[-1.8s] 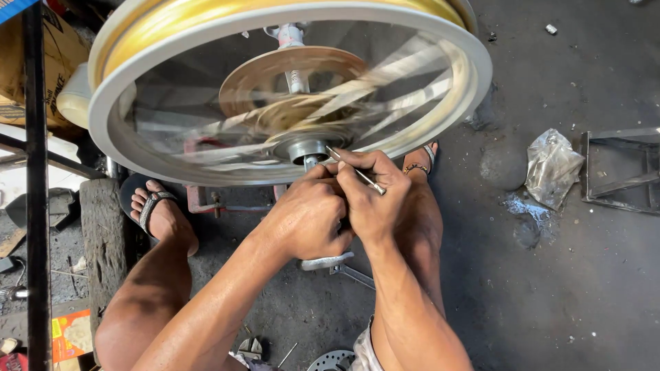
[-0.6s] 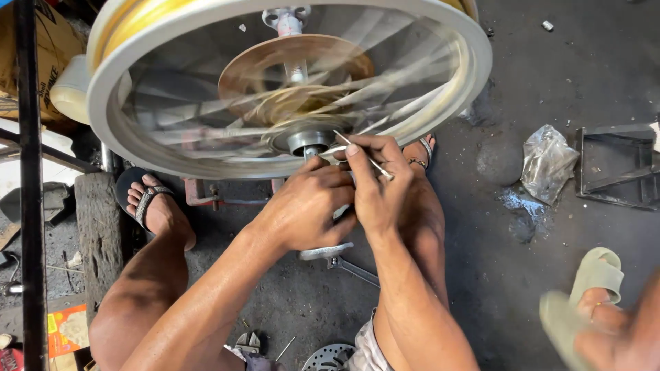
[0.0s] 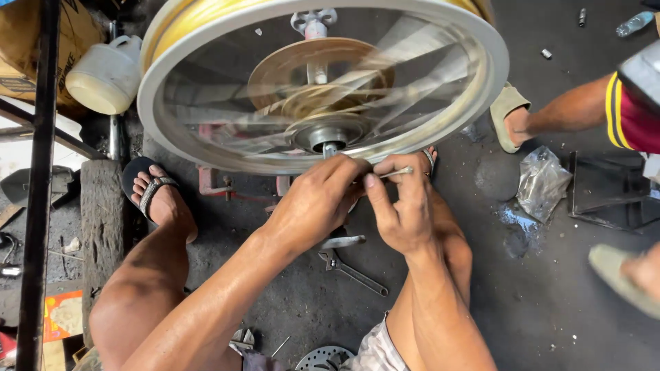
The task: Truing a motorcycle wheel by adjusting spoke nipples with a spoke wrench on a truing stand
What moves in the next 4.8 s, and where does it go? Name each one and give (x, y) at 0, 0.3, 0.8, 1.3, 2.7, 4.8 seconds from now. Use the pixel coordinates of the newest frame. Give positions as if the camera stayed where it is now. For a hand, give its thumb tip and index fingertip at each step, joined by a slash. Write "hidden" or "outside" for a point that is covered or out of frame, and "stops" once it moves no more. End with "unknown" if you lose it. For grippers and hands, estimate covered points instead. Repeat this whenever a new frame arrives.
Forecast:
gold and silver spoked motorcycle wheel: (323, 82) (323, 82) (328, 77) (335, 74) (334, 79) (303, 80)
thin metal spoke: (388, 174) (386, 166) (397, 178) (391, 177) (394, 177) (403, 180)
left hand: (360, 185)/(365, 171) (369, 182)/(365, 176) (370, 202)/(387, 172) (367, 202)/(371, 186) (368, 198)/(370, 190) (376, 208)/(376, 188)
right hand: (372, 177)/(380, 168) (378, 171)/(382, 166) (516, 62)/(507, 51) (448, 133)/(464, 132) (416, 128)/(415, 122) (160, 46)/(197, 69)

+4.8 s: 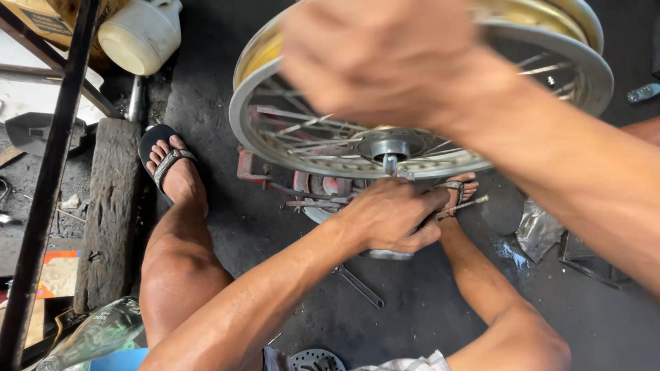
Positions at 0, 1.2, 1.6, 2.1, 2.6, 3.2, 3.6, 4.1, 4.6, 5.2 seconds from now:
gold and silver spoked motorcycle wheel: (412, 93) (389, 93) stops
thin metal spoke: (464, 205) hidden hidden (508, 204) (446, 170) (441, 163) (436, 164) stops
left hand: (431, 227)/(431, 207) (443, 225)/(433, 211) (437, 220)/(431, 208) (425, 233)/(418, 218) (421, 227)/(416, 215) (424, 222)/(417, 212) (423, 225)/(415, 208) (424, 230)/(406, 219) stops
right hand: (309, 33)/(330, 62) (465, 193)/(477, 185) (508, 232)/(511, 219) (490, 191)/(491, 174) (424, 157)/(435, 154) (419, 158)/(430, 160) (415, 156)/(427, 159) stops

